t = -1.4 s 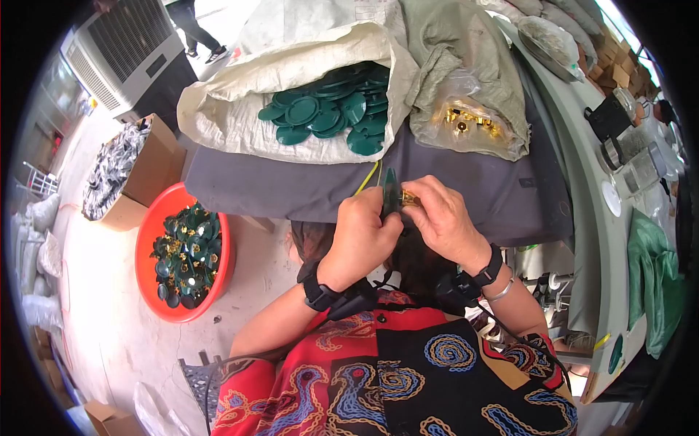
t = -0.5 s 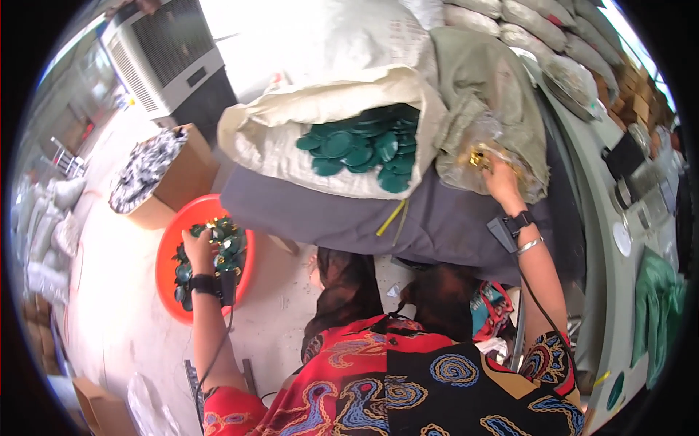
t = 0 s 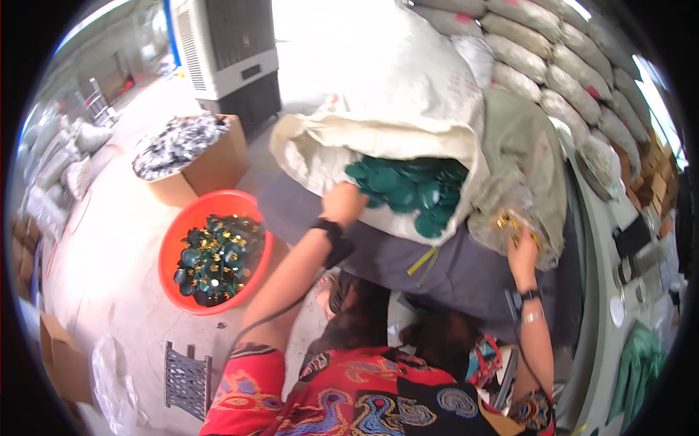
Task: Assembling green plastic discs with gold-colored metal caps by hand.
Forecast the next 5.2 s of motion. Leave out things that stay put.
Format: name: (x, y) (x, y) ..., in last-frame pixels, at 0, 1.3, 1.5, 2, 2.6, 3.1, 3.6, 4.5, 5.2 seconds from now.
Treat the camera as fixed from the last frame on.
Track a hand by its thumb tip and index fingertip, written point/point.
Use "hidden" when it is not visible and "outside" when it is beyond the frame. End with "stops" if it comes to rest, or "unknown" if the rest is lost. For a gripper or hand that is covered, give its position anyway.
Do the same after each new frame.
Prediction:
green plastic disc: hidden (455, 280) (460, 283) (367, 229) hidden hidden hidden hidden hidden
gold metal cap: hidden (467, 292) (465, 295) (374, 237) hidden hidden hidden hidden hidden
gold metal cap: hidden hidden hidden hidden hidden (507, 252) (520, 256) (502, 281) (471, 289)
left hand: (369, 199)/(356, 195) (449, 296)/(453, 286) (449, 301)/(451, 292) (367, 245)/(372, 236) (241, 240)/(236, 233) (309, 222)/(308, 210) (378, 194)/(377, 186) (397, 181)/(387, 187) (455, 288)/(454, 288)
right hand: (514, 241)/(519, 234) (464, 300)/(468, 285) (464, 301)/(466, 289) (481, 254)/(482, 248) (497, 228)/(500, 220) (499, 263)/(505, 246) (519, 257)/(514, 249) (497, 282)/(500, 274) (465, 296)/(470, 281)

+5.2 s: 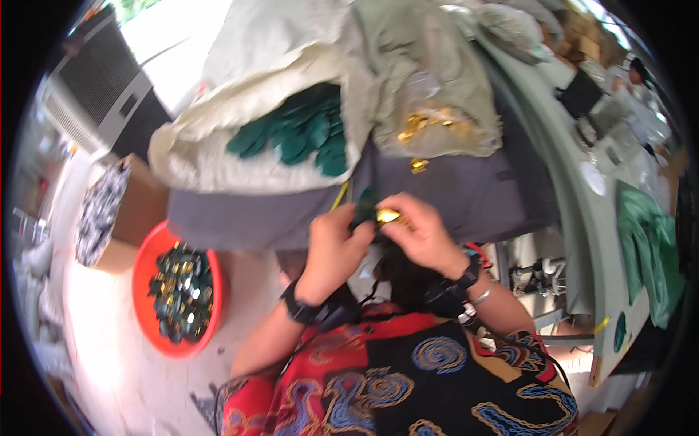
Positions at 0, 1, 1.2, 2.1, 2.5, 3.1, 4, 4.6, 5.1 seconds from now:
green plastic disc: (365, 210) (347, 221) (363, 225) (363, 206) (354, 213) (351, 212) (354, 211) (350, 206) (352, 219)
gold metal cap: (387, 216) (359, 226) (373, 222) (379, 218) (372, 225) (373, 223) (369, 219) stops
left hand: (367, 224)/(368, 223) (349, 234)/(344, 239) (368, 231)/(358, 234) (363, 231)/(370, 214) (356, 236)/(362, 221) (359, 233)/(364, 219) (360, 234)/(362, 220) (361, 227)/(359, 207) (362, 235)/(358, 209)
right hand: (384, 227)/(381, 208) (357, 234)/(363, 224) (376, 222)/(373, 226) (367, 224)/(371, 211) (363, 234)/(366, 220) (361, 228)/(365, 218) (365, 223)/(367, 224) (388, 209)/(383, 202) (372, 228)/(367, 208)

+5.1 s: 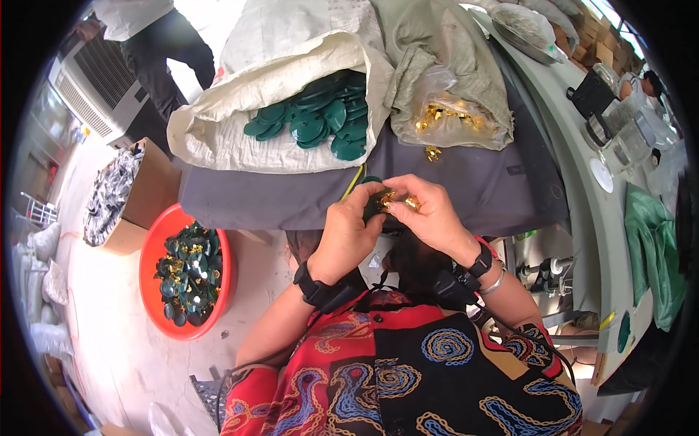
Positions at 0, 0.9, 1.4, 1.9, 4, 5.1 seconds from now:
green plastic disc: hidden hidden hidden (274, 128) (213, 208) hidden
gold metal cap: (412, 203) (415, 183) (446, 187) (441, 175) (213, 200) hidden
gold metal cap: hidden (417, 199) (456, 215) hidden hidden (420, 302)
left hand: (381, 213)/(379, 186) (184, 214)/(164, 208) (300, 125)/(287, 125) (283, 141)/(283, 137) (228, 227)/(223, 215) (429, 209)/(467, 182)
right hand: (391, 206)/(387, 186) (417, 185)/(407, 170) (441, 198)/(436, 181) (440, 180)/(437, 177) (439, 207)/(424, 212) (426, 318)/(428, 315)

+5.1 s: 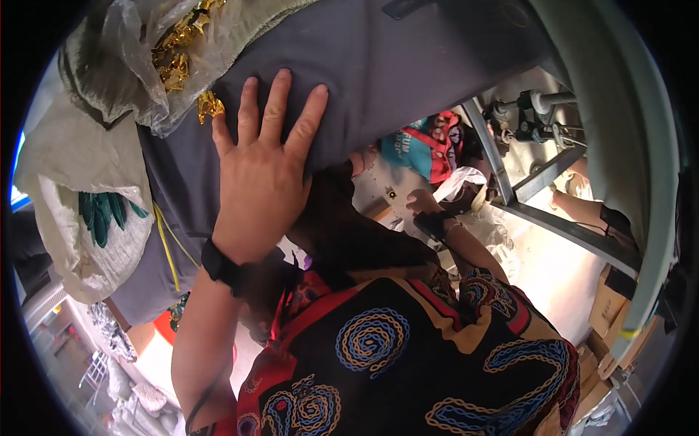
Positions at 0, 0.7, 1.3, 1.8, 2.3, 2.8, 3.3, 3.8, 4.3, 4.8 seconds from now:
green plastic disc: hidden hidden hidden (107, 196) (178, 300) (181, 304) (183, 305) (151, 358) hidden hidden
gold metal cap: (391, 193) (387, 190) (376, 184) (284, 210) (205, 263) (204, 275) (217, 264) (147, 347) hidden hidden
green plastic disc: hidden hidden hidden hidden hidden hidden hidden hidden (176, 308) (212, 311)
left hand: (292, 163)/(319, 89) (333, 151)/(347, 87) (305, 191)/(289, 139) (135, 194)/(121, 189) (182, 307)/(178, 297) (196, 316)/(187, 305) (206, 316)/(190, 315) (152, 358)/(148, 350) (191, 324)/(188, 313) (214, 320)/(214, 310)
right hand: (406, 209)/(407, 202) (391, 206)/(387, 200) (371, 194)/(363, 190) (277, 254)/(249, 225) (204, 305)/(177, 292) (209, 309)/(175, 307) (201, 299)/(211, 290) (227, 106)/(214, 66) (206, 328)/(171, 324) (243, 295)/(224, 293)

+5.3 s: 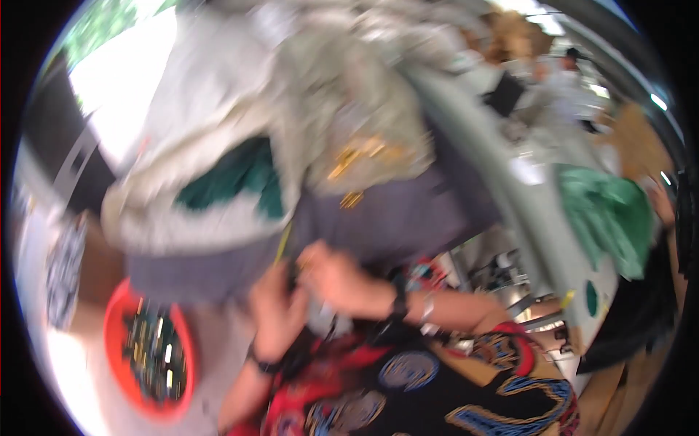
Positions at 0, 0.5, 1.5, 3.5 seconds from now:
green plastic disc: (292, 275) (281, 267) (279, 271) outside
gold metal cap: (305, 265) (294, 271) (291, 271) outside
left hand: (297, 286)/(293, 265) (285, 285)/(281, 269) (288, 291)/(288, 281) outside
right hand: (300, 274)/(300, 264) (296, 284)/(289, 259) (291, 279)/(294, 261) (257, 272)/(241, 260)

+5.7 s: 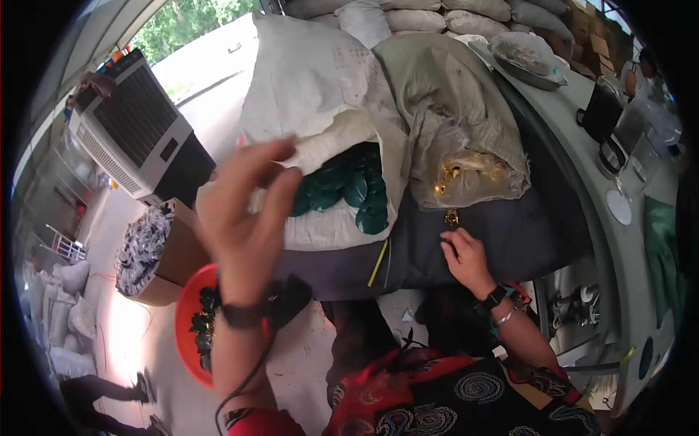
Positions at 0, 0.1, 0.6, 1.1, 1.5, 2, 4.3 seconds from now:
pile of green plastic discs: (344, 187) (344, 187) (327, 205) (328, 208) (330, 228) (340, 203) (384, 231)
left hand: (264, 171)/(247, 148) (331, 195)/(333, 185) (381, 167)/(377, 158) (303, 164)/(296, 157) (294, 158)/(292, 148) (328, 178)/(318, 176) outside
right hand: (444, 240)/(444, 235) (440, 250)/(441, 244) (446, 258)/(448, 252) (442, 257)/(443, 249) (443, 259)/(445, 251) (445, 256)/(446, 249) (443, 248)/(448, 243)

